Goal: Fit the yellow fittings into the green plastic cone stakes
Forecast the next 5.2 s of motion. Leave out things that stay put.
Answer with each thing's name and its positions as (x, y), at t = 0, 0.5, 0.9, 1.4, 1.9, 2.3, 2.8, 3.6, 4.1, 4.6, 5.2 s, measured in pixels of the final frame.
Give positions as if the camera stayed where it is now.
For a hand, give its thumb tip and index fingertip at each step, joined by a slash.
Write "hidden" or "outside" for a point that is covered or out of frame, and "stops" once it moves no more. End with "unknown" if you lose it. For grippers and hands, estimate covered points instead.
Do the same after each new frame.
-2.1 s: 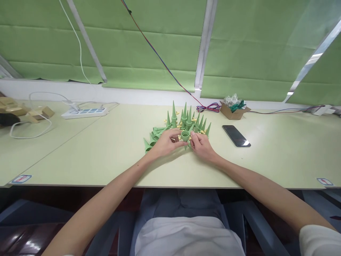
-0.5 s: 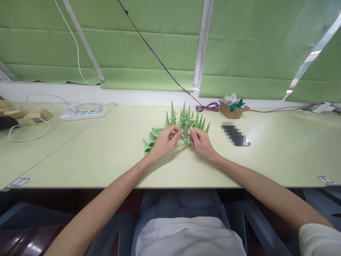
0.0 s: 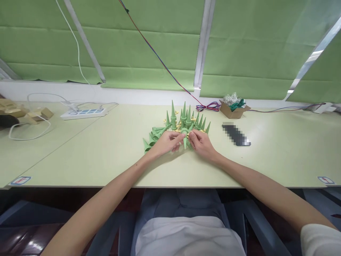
left hand: (187, 136)/(180, 146) (189, 140)/(181, 140) (184, 129)/(182, 139) (187, 136)/(183, 143) (188, 140)/(181, 146) (187, 137)/(179, 146) (188, 136)/(184, 144) (186, 134)/(184, 145) (186, 134)/(182, 145) (187, 133)/(183, 143) (184, 137)/(181, 139)
right hand: (189, 132)/(193, 143) (190, 129)/(195, 145) (191, 129)/(191, 140) (189, 133)/(194, 143) (187, 133)/(196, 146) (187, 134)/(194, 145) (186, 136)/(194, 144) (181, 146)/(188, 151) (180, 146)/(188, 151) (179, 144)/(191, 150) (190, 131)/(200, 139)

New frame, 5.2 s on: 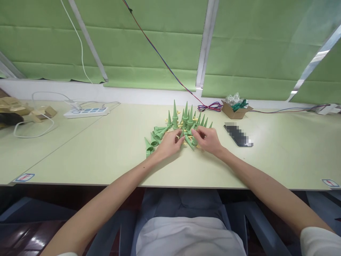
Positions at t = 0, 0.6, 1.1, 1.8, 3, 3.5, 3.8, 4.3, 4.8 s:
small yellow fitting: hidden hidden hidden (197, 149) (187, 138) (189, 133) stops
left hand: (185, 136)/(183, 139) (185, 131)/(182, 127) (185, 131)/(182, 128) (186, 136)/(182, 128) (187, 133)/(184, 141) (184, 130)/(181, 137) (180, 125)/(178, 126) (187, 134)/(182, 131) (186, 136)/(183, 140)
right hand: (192, 131)/(202, 139) (200, 142)/(209, 145) (201, 144)/(206, 150) (198, 149)/(201, 152) (187, 141)/(188, 138) (190, 135)/(188, 135) (191, 133)/(190, 134) stops

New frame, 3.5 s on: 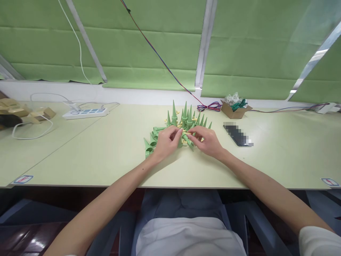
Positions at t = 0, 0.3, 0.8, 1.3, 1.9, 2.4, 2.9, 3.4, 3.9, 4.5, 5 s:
green plastic cone stake: (180, 142) (180, 142) (180, 142) (181, 137) (175, 129) (175, 129) (175, 130) (177, 134) stops
left hand: (183, 130)/(181, 138) (179, 125)/(177, 127) (186, 135)/(182, 132) (186, 136)/(183, 141) (179, 123)/(179, 128) (177, 123)/(179, 127) (178, 123)/(179, 127) (180, 124)/(180, 129) (186, 131)/(183, 131) (187, 138)/(185, 134) (189, 136)/(185, 135)

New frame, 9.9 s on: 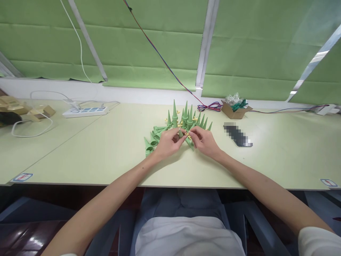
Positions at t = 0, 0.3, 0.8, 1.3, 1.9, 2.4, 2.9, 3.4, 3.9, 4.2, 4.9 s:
right hand: (190, 133)/(190, 137) (190, 132)/(192, 139) (189, 131)/(192, 139) (189, 131)/(195, 142) (189, 131)/(192, 141) (189, 132)/(193, 142) (189, 133)/(192, 141) (188, 134)/(190, 139) (188, 134)/(188, 137) (189, 134)/(193, 141) (189, 134)/(190, 139)

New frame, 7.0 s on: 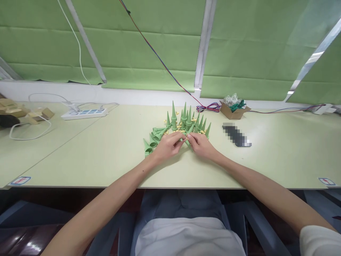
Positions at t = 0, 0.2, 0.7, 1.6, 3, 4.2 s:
right hand: (187, 135)/(193, 144) (187, 136)/(192, 144) (187, 136)/(192, 145) (188, 135)/(192, 145) (192, 132)/(193, 140) (185, 146)/(180, 146)

